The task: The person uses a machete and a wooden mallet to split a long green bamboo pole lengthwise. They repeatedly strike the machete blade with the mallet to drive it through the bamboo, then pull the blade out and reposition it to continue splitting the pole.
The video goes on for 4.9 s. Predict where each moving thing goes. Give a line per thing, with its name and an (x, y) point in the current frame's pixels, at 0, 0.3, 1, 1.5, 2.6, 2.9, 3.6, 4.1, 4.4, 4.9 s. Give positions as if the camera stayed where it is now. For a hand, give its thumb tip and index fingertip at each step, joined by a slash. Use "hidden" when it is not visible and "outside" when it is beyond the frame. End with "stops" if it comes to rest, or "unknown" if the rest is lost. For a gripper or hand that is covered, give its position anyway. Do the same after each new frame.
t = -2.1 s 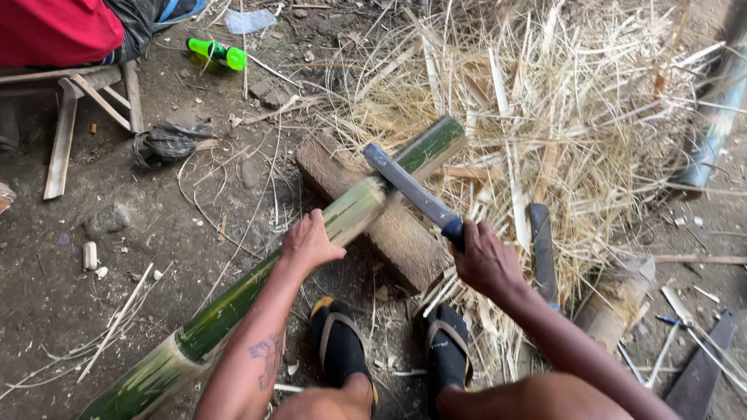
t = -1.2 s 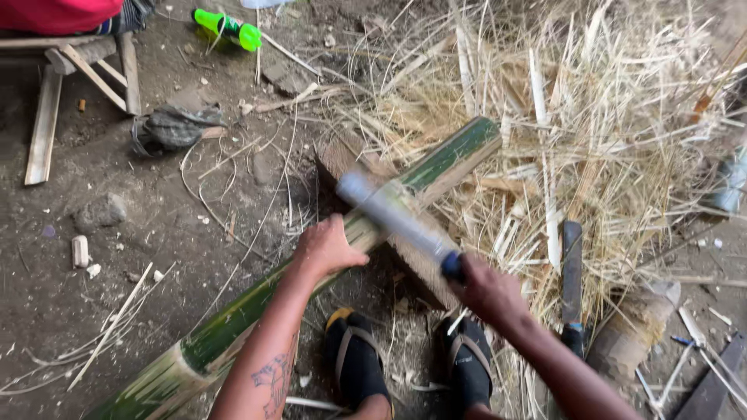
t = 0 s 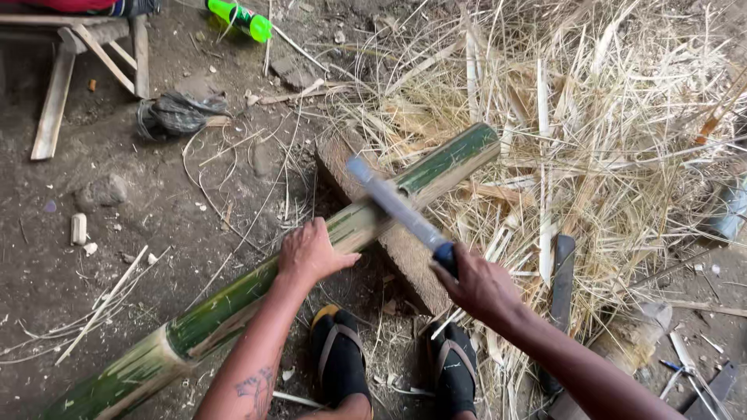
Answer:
long green bamboo pole: (266, 283) (265, 290) (261, 292) (268, 290) (272, 269) (271, 275) (291, 258) (297, 263) (300, 255) (396, 226)
machete with blue wrapped handle: (414, 224) (577, 151) (414, 234) (425, 226) (444, 201) (451, 195) (483, 171) (453, 217) (510, 181) (519, 211)
left hand: (353, 262)/(317, 231) (351, 264)/(310, 232) (352, 262)/(311, 234) (351, 262)/(312, 231) (347, 259)/(309, 231) (347, 261)/(309, 232) (347, 262)/(308, 233) (344, 262)/(308, 235) (342, 259)/(304, 233) (369, 258)/(375, 199)
right hand: (439, 271)/(456, 265) (552, 178)/(562, 197) (449, 273)/(459, 257) (450, 272)/(469, 267) (462, 258)/(481, 258) (471, 253)/(488, 249) (495, 233)/(515, 235) (491, 245)/(505, 241) (514, 218)/(531, 226) (535, 345)/(554, 335)

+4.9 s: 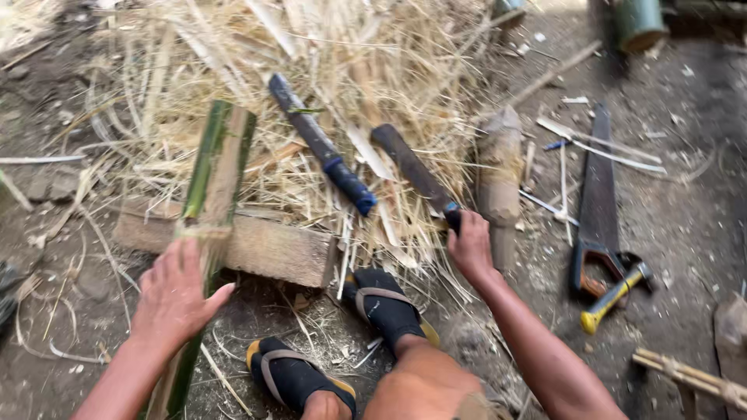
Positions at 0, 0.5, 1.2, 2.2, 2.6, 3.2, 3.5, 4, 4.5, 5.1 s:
long green bamboo pole: (201, 257) (266, 215) (221, 256) (201, 301) (212, 348) (218, 328) (254, 270) (228, 324) (214, 337) (207, 340)
machete with blue wrapped handle: (321, 148) (321, 148) (321, 148) (343, 148) (317, 143) (295, 131) (301, 133) (320, 164) (323, 178) (322, 183)
machete with black handle: (423, 181) (506, 194) (536, 252) stops
left hand: (235, 285)/(194, 235) (431, 260)/(448, 201) (260, 221)/(257, 218) (166, 165)/(166, 157) (282, 257)/(231, 242) (283, 265)/(243, 254) (294, 259)/(249, 249) (289, 243)/(241, 241) (277, 241)/(240, 241) (277, 239)/(227, 225)
right hand: (452, 230)/(462, 211) (480, 258)/(495, 246) (415, 239)/(416, 227) (365, 200)/(378, 178) (342, 202)/(352, 158) (320, 178)/(332, 151) (325, 179)/(338, 160) (340, 203)/(353, 186) (349, 225)/(363, 208) (346, 228)/(358, 212)

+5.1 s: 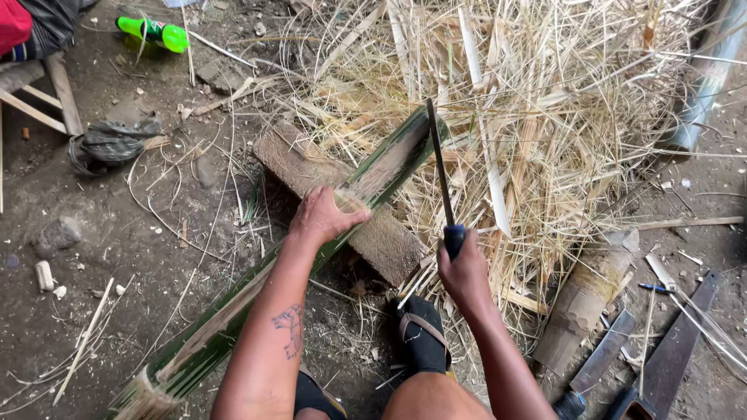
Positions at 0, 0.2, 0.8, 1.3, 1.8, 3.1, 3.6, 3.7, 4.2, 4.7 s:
long green bamboo pole: (271, 274) (274, 264) (271, 268) (263, 282) (280, 287) (273, 297) (273, 295) (269, 291) (263, 291) (256, 293)
machete with blue wrapped handle: (445, 192) (422, 121) (424, 142) (424, 174) (432, 161) (425, 199) (406, 162) (405, 153) (402, 164) (401, 185)
left hand: (370, 220)/(328, 184) (359, 226)/(312, 184) (351, 224)/(313, 188) (350, 228)/(317, 195) (362, 248)/(328, 205) (348, 253)/(320, 210) (346, 261)/(319, 209) (342, 256)/(319, 207) (342, 259)/(318, 215) (336, 253)/(308, 202)
right hand: (439, 242)/(454, 233) (423, 171)/(441, 162) (421, 188)/(438, 179) (424, 222)/(439, 213) (435, 218)/(453, 209) (430, 252)/(444, 238) (408, 197)/(426, 184) (408, 203)/(427, 188) (407, 218)/(420, 206) (408, 239)/(421, 226)

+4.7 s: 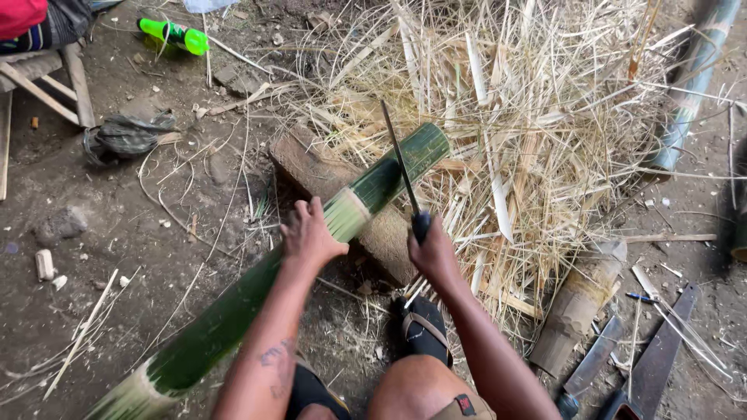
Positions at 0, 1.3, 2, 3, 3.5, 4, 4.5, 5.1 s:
long green bamboo pole: (263, 282) (264, 283) (255, 300) (270, 340) stops
machete with blue wrapped handle: (409, 184) (393, 166) (389, 181) (637, 269) (643, 295) (432, 199) (313, 252) (260, 194)
wooden club mallet: (577, 306) (577, 306) (577, 306) (577, 306) (580, 288) outside (425, 191) (429, 164)
left hand: (342, 250)/(317, 198) (342, 257)/(316, 206) (337, 263)/(316, 219) (596, 308)/(648, 293) (626, 312)/(641, 280) (437, 213)/(413, 170) (329, 245)/(301, 208) (289, 168)/(285, 161)
right hand: (413, 238)/(426, 226) (402, 226)/(416, 213) (395, 227)/(412, 217) (594, 303)/(563, 282) (599, 320)/(571, 319) outside (423, 242)/(428, 215) (428, 234)/(453, 203)

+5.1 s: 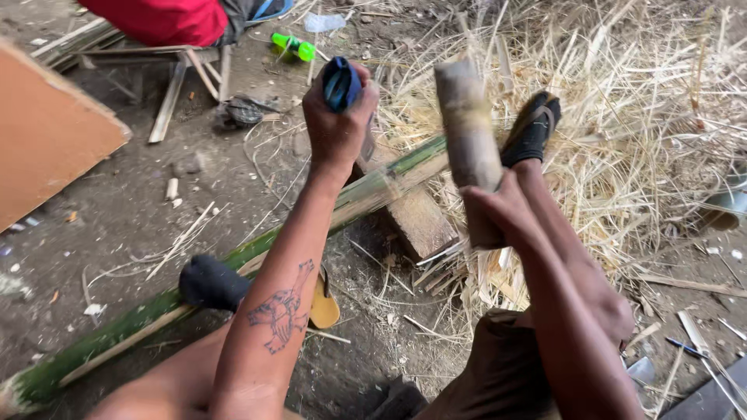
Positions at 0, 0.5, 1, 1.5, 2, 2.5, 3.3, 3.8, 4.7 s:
machete with blue wrapped handle: (348, 99) (467, 81) (477, 83) (466, 76) (484, 41) (463, 60) (394, 97) (351, 161) (292, 146)
wooden club mallet: (470, 149) (511, 140) (508, 150) (553, 133) (506, 153) (467, 171) (433, 180) (547, 113) (327, 234)
left hand: (370, 84)/(369, 78) (467, 85)/(465, 69) (474, 91)/(474, 73) (489, 77)/(495, 71) (514, 39)/(506, 49) (487, 55)/(477, 71) (413, 87)/(410, 98) (332, 137)/(329, 131) (306, 140)/(301, 152)
right hand: (461, 190)/(487, 176) (500, 181)/(531, 165) (500, 187)/(534, 157) (538, 166)/(561, 148) (511, 194)/(537, 149) (504, 160)/(519, 145) (434, 213)/(456, 170) (491, 153)/(521, 132) (338, 275)/(344, 251)

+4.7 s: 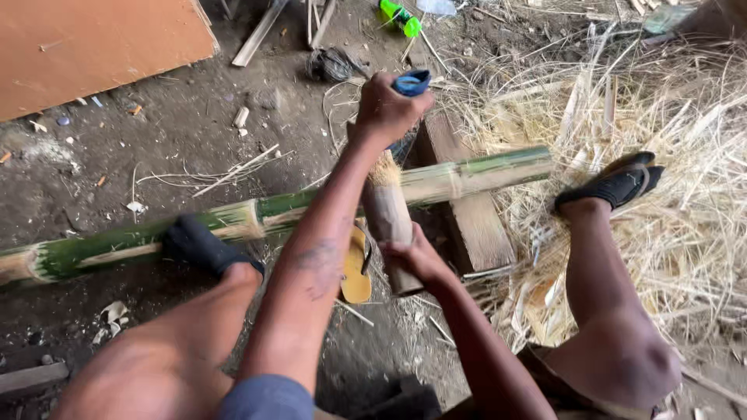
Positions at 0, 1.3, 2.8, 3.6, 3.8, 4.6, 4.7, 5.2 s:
machete with blue wrapped handle: (405, 111) (214, 141) (431, 147) (334, 148) (337, 156) (251, 156) (258, 148) (449, 199)
wooden club mallet: (388, 210) (281, 211) (590, 169) (592, 138) (635, 169) (407, 188) (310, 212) (429, 194)
left hand: (421, 110)/(409, 120) (215, 88)/(217, 92) (429, 132)/(429, 135) (302, 113)/(309, 117) (310, 115)/(312, 128) (210, 108)/(221, 114) (255, 104)/(257, 117) (470, 201)/(462, 195)
right hand: (391, 250)/(400, 231) (296, 262)/(309, 237) (553, 216)/(558, 212) (547, 219)/(537, 216) (529, 198)/(533, 192) (366, 234)/(378, 222) (318, 259)/(327, 240) (420, 255)/(435, 231)

